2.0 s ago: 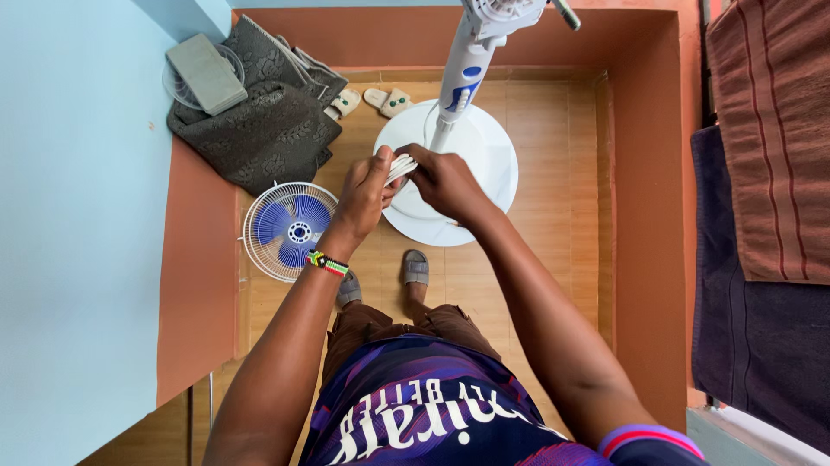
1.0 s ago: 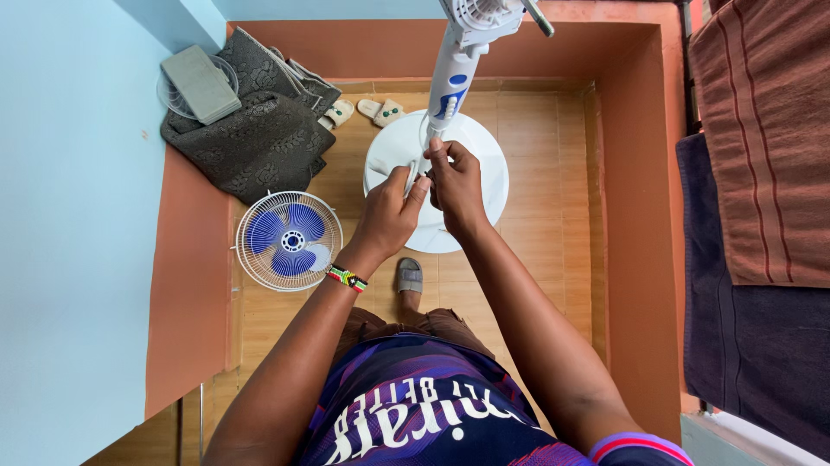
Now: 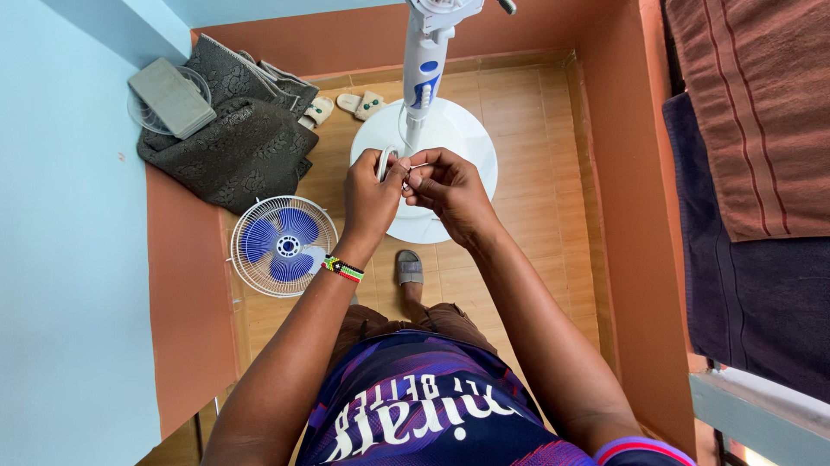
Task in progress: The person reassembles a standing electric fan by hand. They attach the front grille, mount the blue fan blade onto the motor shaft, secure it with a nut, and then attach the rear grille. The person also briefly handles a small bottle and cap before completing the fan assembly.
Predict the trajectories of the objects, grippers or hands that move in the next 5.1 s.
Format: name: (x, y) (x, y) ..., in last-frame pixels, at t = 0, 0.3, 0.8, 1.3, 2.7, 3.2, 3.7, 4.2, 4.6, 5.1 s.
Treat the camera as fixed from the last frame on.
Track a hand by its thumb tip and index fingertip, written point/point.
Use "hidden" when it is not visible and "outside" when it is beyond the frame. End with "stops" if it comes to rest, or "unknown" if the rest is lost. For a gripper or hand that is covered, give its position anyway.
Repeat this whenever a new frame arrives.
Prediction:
white power cord: (386, 163) (389, 163) (402, 165) (389, 150) (385, 158) (388, 180) (387, 183) (391, 185) (400, 178) (380, 196)
left hand: (406, 161)/(399, 168) (401, 164)/(398, 164) (414, 171)/(410, 168) (401, 150)/(395, 165) (376, 149)/(378, 150) (377, 145)/(375, 171) (384, 146)/(379, 178) (383, 152)/(385, 170) (401, 176)/(397, 175) (387, 163)/(391, 183)
right hand: (414, 175)/(410, 165) (410, 174)/(409, 166) (425, 169)/(430, 172) (423, 200)/(424, 197) (393, 147)/(385, 150) (387, 152)/(389, 148) (398, 172)/(389, 165) (402, 175)/(398, 166) (411, 181)/(412, 175) (392, 184)/(397, 178)

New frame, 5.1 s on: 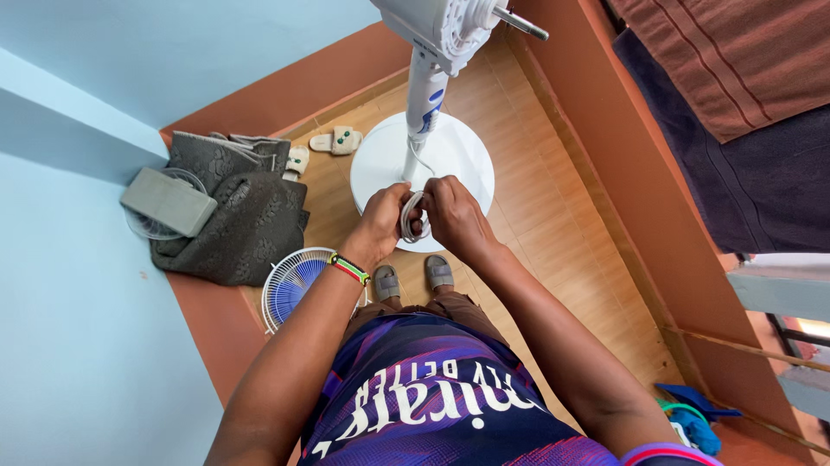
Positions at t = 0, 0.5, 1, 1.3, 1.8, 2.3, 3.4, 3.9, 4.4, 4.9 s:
white power cord: (415, 215) (432, 204) (457, 202) (467, 204) (455, 182) (472, 198) (458, 192) (447, 178) stops
left hand: (407, 186)/(418, 201) (437, 177)/(437, 189) (462, 176)/(464, 191) (459, 176)/(468, 186) (469, 189)/(465, 201) (467, 182)/(479, 195) (462, 188)/(462, 200) (461, 189)/(456, 192) (454, 196)/(447, 199) (452, 193)/(446, 193)
right hand: (424, 199)/(428, 192) (450, 193)/(454, 187) (477, 186)/(477, 178) (478, 191)/(485, 181) (479, 184)/(482, 197) (497, 184)/(487, 174) (492, 186)/(485, 174) (468, 191)/(472, 193) (485, 172)/(484, 155) (464, 187)/(469, 186)

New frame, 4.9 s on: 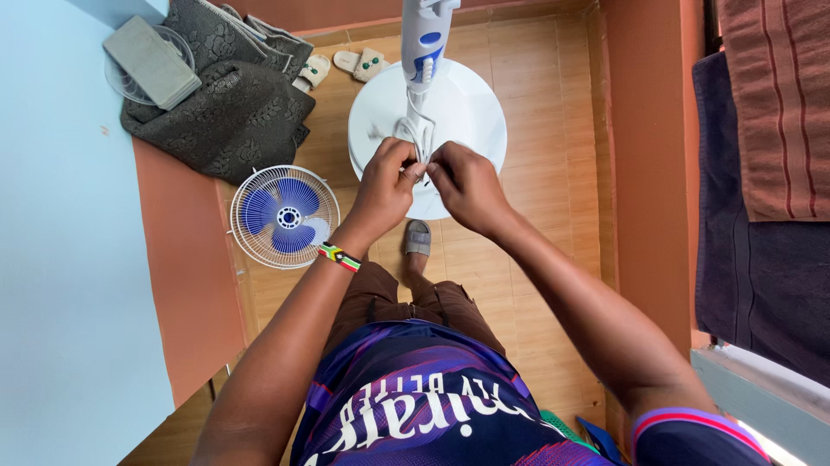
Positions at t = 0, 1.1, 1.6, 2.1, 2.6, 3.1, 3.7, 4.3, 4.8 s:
white power cord: (416, 149) (412, 167) (413, 129) (419, 152) (420, 165) (426, 175) (419, 183) (423, 129) (441, 163)
left hand: (419, 165)/(412, 163) (412, 163)/(415, 173) (420, 161)/(419, 150) (423, 153)/(424, 165) (416, 149)/(425, 159) (419, 147)/(429, 158) (420, 155)/(423, 169) (426, 163)/(423, 159) (437, 140)/(440, 134)
right hand: (432, 164)/(439, 165) (429, 167)/(430, 162) (442, 157)/(437, 178) (456, 169)/(435, 150) (449, 158)/(429, 147) (442, 160)/(436, 144) (443, 165)/(442, 160) (459, 147)/(443, 169) (463, 155)/(452, 172)

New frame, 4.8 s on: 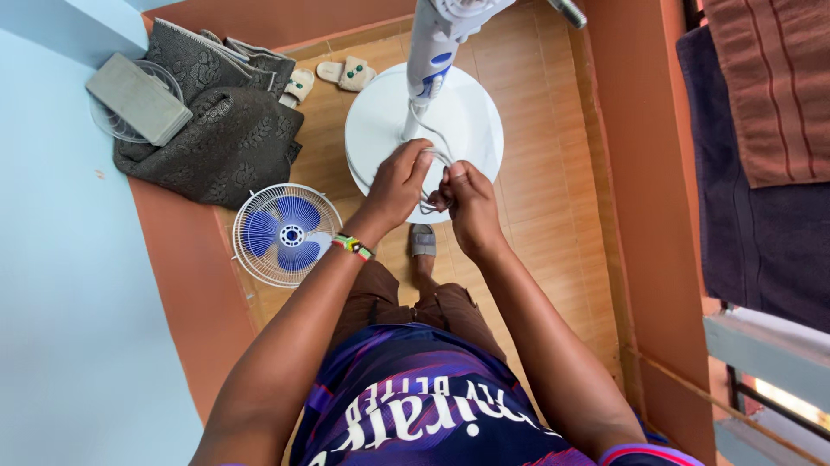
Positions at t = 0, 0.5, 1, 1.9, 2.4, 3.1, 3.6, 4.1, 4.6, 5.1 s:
white power cord: (436, 176) (435, 195) (450, 182) (414, 160) (414, 130) (415, 124) stops
white fan stand with motor: (429, 67) (429, 67) (429, 67) (429, 67) (429, 67) outside (468, 10) (459, 36) (453, 47) (426, 120)
left hand: (429, 155)/(432, 149) (428, 150)/(432, 176) (431, 172)/(444, 189) (396, 126)/(411, 146) (410, 135)/(410, 142) (477, 27)/outside (473, 37)/outside (459, 38)/outside (460, 59)/outside (444, 180)/(445, 169)
right hand: (456, 167)/(447, 184) (472, 171)/(461, 193) (484, 171)/(473, 211) (433, 150)/(434, 151) (426, 126)/(425, 122) (482, 23)/outside (494, 40)/(492, 1) (491, 53)/(495, 9) (496, 72)/(503, 35) (475, 176)/(478, 166)

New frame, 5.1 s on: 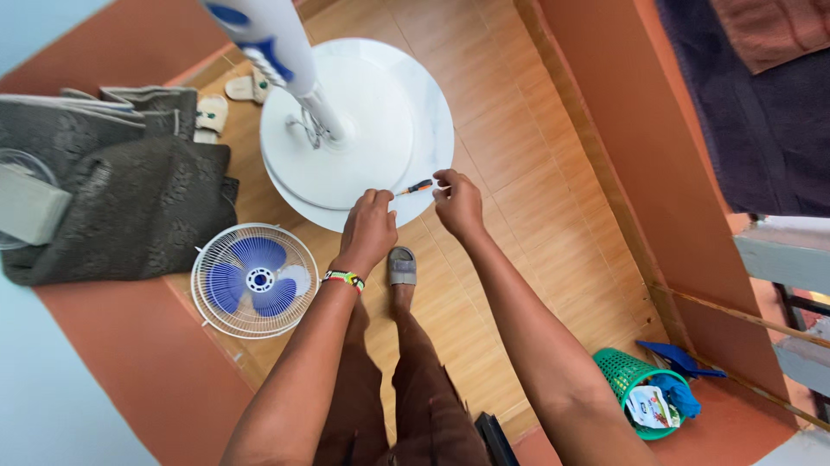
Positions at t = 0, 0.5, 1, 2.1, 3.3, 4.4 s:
small orange and black screwdriver: (416, 188) (420, 202) (386, 178) (412, 183) stops
white rear wire grille: (257, 280) (257, 280) (257, 280) (257, 280) (244, 294) outside
left hand: (393, 212)/(391, 197) (391, 222)/(397, 205) (373, 223)/(373, 206) (321, 310)/(317, 300) (299, 320)/(274, 313) outside
right hand: (437, 191)/(437, 175) (431, 201)/(424, 197) (391, 185)/(387, 177) (363, 279)/(368, 278) (309, 288)/(309, 278) outside

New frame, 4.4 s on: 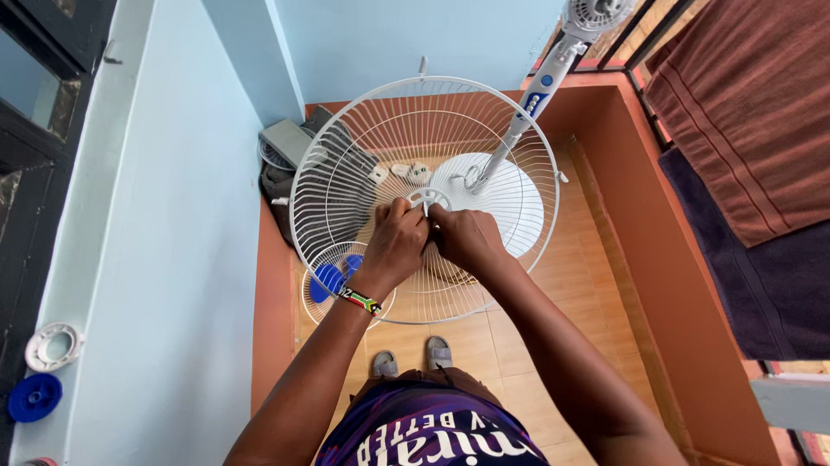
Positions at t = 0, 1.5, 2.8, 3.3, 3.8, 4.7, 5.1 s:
white rear wire grille: (427, 202) outside outside outside outside outside outside
left hand: (428, 234)/(426, 229) (514, 122)/(511, 111) (518, 101)/(515, 91) (527, 95)/(525, 87) (525, 97)/(523, 88) (521, 94)/(520, 95) (426, 158)/(426, 157)
right hand: (436, 230)/(437, 220) (558, 56)/(582, 9) (560, 42)/outside (566, 40)/outside (565, 40)/outside (550, 56)/(553, 33) (449, 150)/(445, 136)

